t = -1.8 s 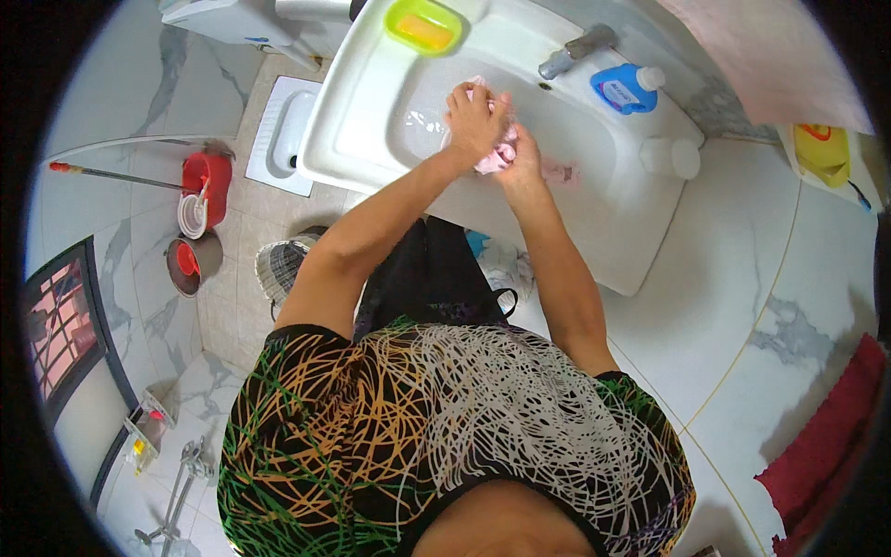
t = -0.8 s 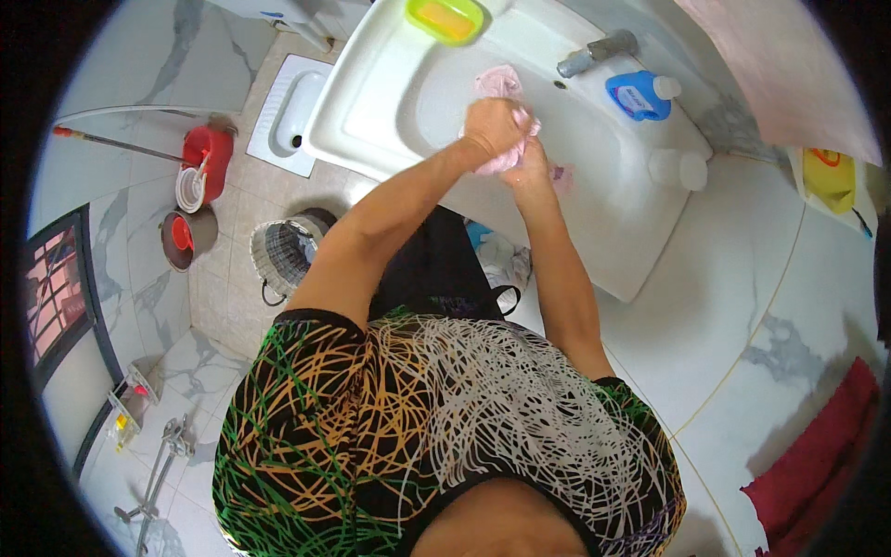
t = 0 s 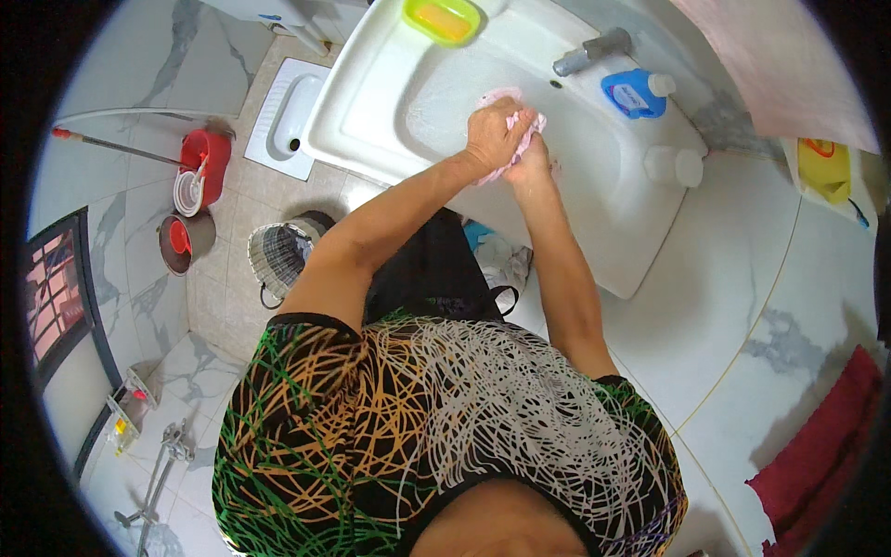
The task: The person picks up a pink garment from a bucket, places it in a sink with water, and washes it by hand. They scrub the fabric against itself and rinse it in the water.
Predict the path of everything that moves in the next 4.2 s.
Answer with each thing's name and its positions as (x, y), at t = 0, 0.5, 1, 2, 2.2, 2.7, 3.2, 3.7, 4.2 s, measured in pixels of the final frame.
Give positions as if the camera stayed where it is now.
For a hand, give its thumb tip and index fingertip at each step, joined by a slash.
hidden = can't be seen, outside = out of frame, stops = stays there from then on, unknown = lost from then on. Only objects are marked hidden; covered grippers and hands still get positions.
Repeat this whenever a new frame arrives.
pink floral garment: (518, 134) (514, 130) (531, 141) (534, 142) (511, 142) (508, 134) (497, 147) (538, 135) (521, 134)
left hand: (539, 118)/(529, 116) (522, 101)/(510, 99) (572, 160)/(552, 148) (542, 139)/(529, 132) (503, 105)/(490, 100) (543, 139)/(547, 140) (521, 124)/(512, 126) (540, 129)/(532, 129) (519, 83)/(509, 85)
right hand: (538, 121)/(516, 110) (568, 118)/(525, 116) (557, 143)/(529, 118) (535, 129)/(518, 122) (533, 117)/(513, 108) (564, 126)/(535, 121) (520, 121)/(509, 121) (528, 122)/(516, 122) (558, 105)/(541, 114)

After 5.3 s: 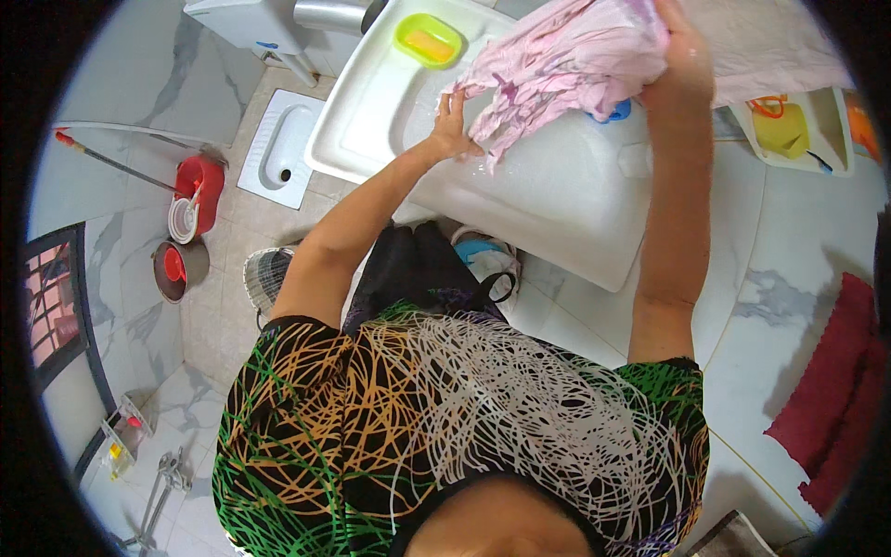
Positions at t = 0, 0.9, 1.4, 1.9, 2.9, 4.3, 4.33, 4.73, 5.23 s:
pink floral garment: (564, 63) (493, 127) (501, 124) (528, 142) (527, 126) (504, 147) (504, 146) (509, 143) (534, 141)
yellow-orange soap bar: (429, 45) (429, 45) (429, 45) (429, 45) (545, 132) (467, 104) (465, 103) (519, 103) (523, 109)
left hand: (480, 148)/(465, 88) (412, 114)/(394, 89) (466, 106)/(460, 108) (492, 100)/(503, 112) (531, 109)/(541, 116) (465, 99)/(489, 90) (469, 98)/(493, 89) (494, 107)/(516, 105) (516, 105)/(532, 110)
right hand: outside (569, 138)/(558, 124) (534, 162)/(531, 146) (529, 55)/(534, 51) (547, 110)/(543, 96) (464, 105)/(473, 86) (466, 102)/(476, 84) (519, 93)/(532, 88) (514, 105)/(532, 98)

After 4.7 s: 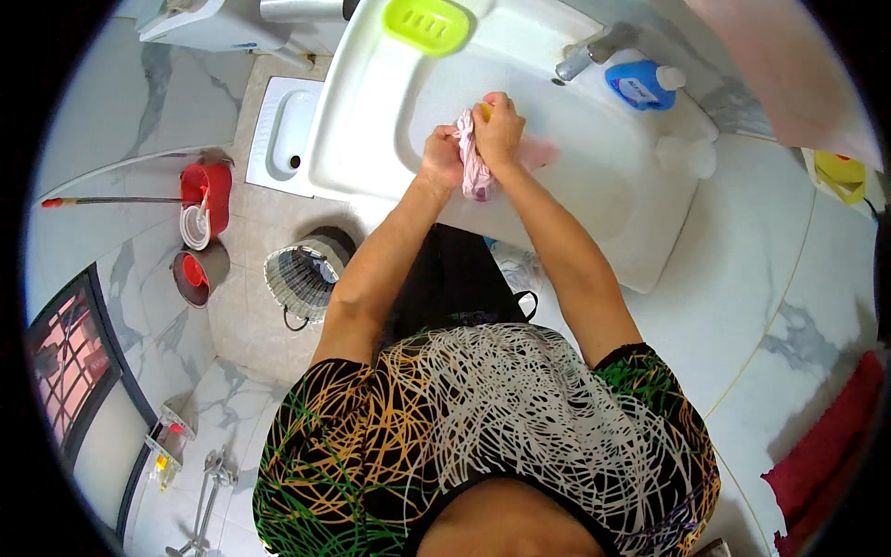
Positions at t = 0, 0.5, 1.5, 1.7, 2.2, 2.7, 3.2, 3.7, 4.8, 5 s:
pink floral garment: (475, 159) (499, 151) (482, 145) (496, 145) (494, 158) (476, 155) (540, 164) (504, 138) (484, 134) (473, 135)
yellow-orange soap bar: (484, 113) (496, 116) hidden hidden (463, 138) (503, 159) (552, 96) hidden hidden (509, 114)
left hand: (453, 127)/(474, 120) (474, 120)/(491, 121) (474, 99)/(502, 105) (460, 119)/(479, 125) (448, 130)/(454, 112) (485, 115)/(502, 128) (522, 173)/(546, 163) (499, 117)/(517, 94) (478, 113)/(490, 109) (466, 107)/(485, 104)
right hand: (476, 107)/(488, 98) (475, 118)/(493, 106) (491, 126)/(498, 110) (464, 150)/(470, 132) (446, 148)/(444, 125) (498, 120)/(495, 115) (532, 100)/(540, 81) (540, 95)/(513, 88) (506, 109)/(498, 108) (497, 112)/(486, 103)

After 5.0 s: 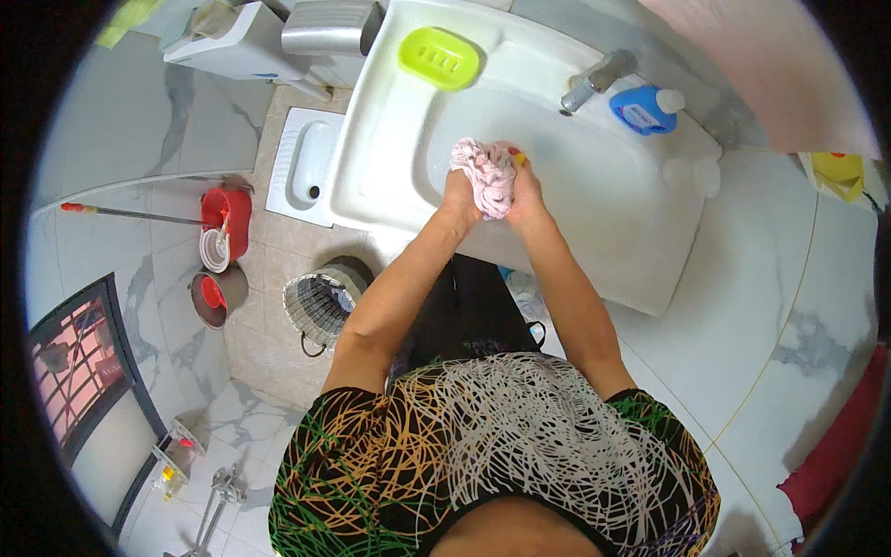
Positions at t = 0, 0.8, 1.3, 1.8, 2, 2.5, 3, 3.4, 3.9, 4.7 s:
pink floral garment: (486, 175) (455, 183) (460, 204) (472, 217) (476, 207) (511, 170) (520, 151) (505, 155) (502, 153) (481, 152)
yellow-orange soap bar: (518, 159) (492, 167) (457, 100) (455, 107) (386, 79) stops
left hand: (478, 149)/(496, 147) (454, 161)/(476, 158) (465, 174)/(479, 187) (470, 195)/(481, 192) (474, 191)/(482, 187) (576, 217)/(566, 201) (555, 161)/(539, 160) (525, 153)/(517, 153) (478, 124)/(483, 130) (510, 163)/(504, 168)
right hand: (508, 152)/(498, 144) (481, 154)/(494, 133) (450, 100)/(459, 84) (475, 95)/(487, 78) (532, 187)/(532, 189) (524, 143)/(497, 136) (533, 138)/(510, 133) (523, 150)/(498, 143) (537, 138)/(511, 138) (504, 148)/(487, 142)

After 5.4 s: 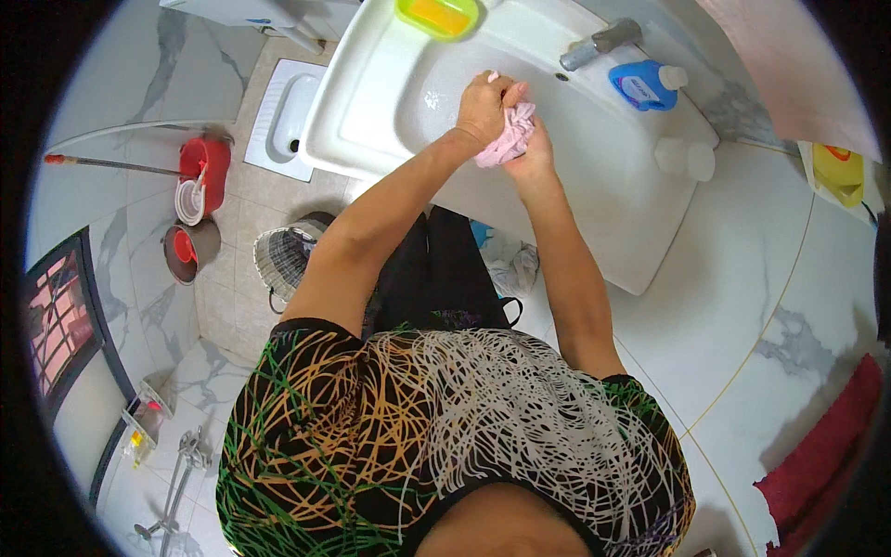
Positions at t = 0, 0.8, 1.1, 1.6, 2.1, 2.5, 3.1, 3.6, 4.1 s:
pink floral garment: (510, 135) (513, 127) (512, 127) (533, 132) (506, 123) (505, 101) (543, 105) (543, 86) (514, 91)
left hand: (519, 99)/(514, 95) (563, 184)/(562, 169) (525, 129)/(519, 117) (570, 158)/(563, 143) (469, 102)/(457, 72) (486, 116)/(488, 73) (510, 108)/(495, 87) (529, 91)/(517, 90) (464, 72)/(445, 58)
right hand: (533, 108)/(512, 95) (545, 122)/(514, 109) (524, 113)/(505, 100) (527, 126)/(510, 122) (556, 118)/(557, 115) (511, 112)/(543, 91) (546, 103)/(521, 99) (533, 81)/(508, 72) (540, 121)/(529, 116)

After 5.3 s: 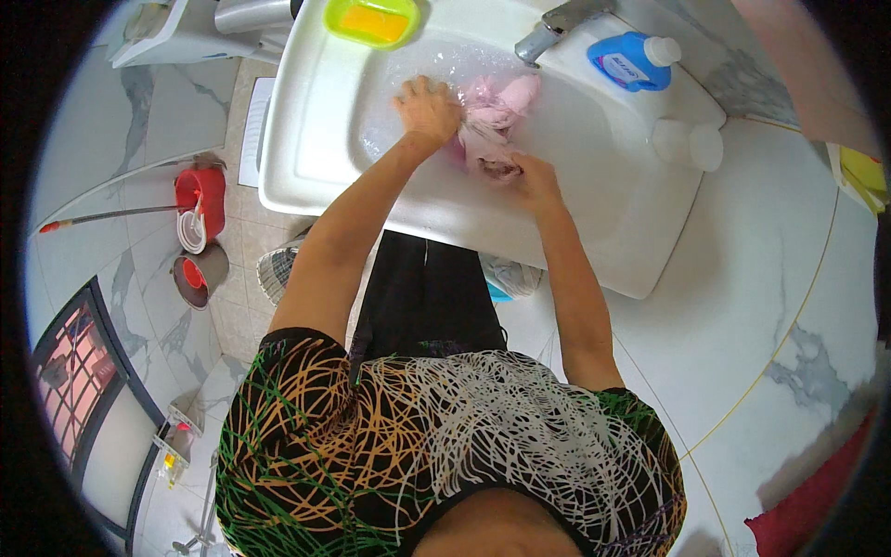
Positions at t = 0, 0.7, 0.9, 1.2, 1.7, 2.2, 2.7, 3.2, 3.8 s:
pink floral garment: (490, 125) (515, 132) (503, 120) (505, 140) (507, 142) (535, 129) (517, 147) (534, 139) (529, 153)
left hand: (456, 109)/(444, 94) (569, 173)/(556, 163) (549, 146)/(537, 139) (510, 116)/(499, 107) (478, 109)/(458, 104) (570, 172)/(578, 141) (527, 136)/(521, 129) (482, 130)/(468, 124) (530, 121)/(536, 88)
right hand: (519, 151)/(508, 151) (555, 117)/(528, 103) (536, 115)/(512, 105) (526, 128)/(508, 121) (546, 155)/(533, 153) (559, 110)/(530, 106) (524, 122)/(503, 117) (566, 137)/(572, 137) (576, 167)/(563, 132)

